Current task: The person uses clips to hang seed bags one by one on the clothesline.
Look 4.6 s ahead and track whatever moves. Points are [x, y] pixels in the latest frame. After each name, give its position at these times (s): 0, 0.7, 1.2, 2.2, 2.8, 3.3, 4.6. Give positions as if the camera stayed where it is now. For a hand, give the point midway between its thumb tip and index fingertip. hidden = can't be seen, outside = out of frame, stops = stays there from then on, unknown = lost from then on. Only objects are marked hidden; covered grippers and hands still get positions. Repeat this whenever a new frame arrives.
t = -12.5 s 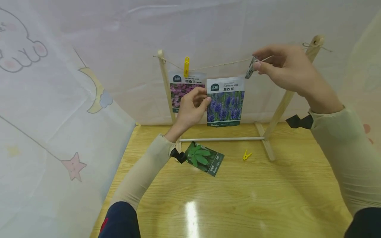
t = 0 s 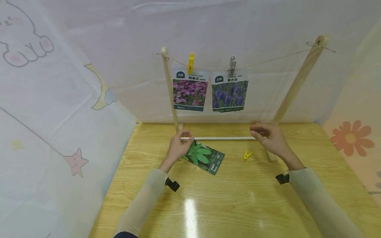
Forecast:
left hand: [197, 136] [197, 144] [196, 145] [197, 154] [199, 154] stops
right hand: [255, 131] [257, 141] [255, 143] [252, 153] [252, 152] [255, 155] [253, 151]

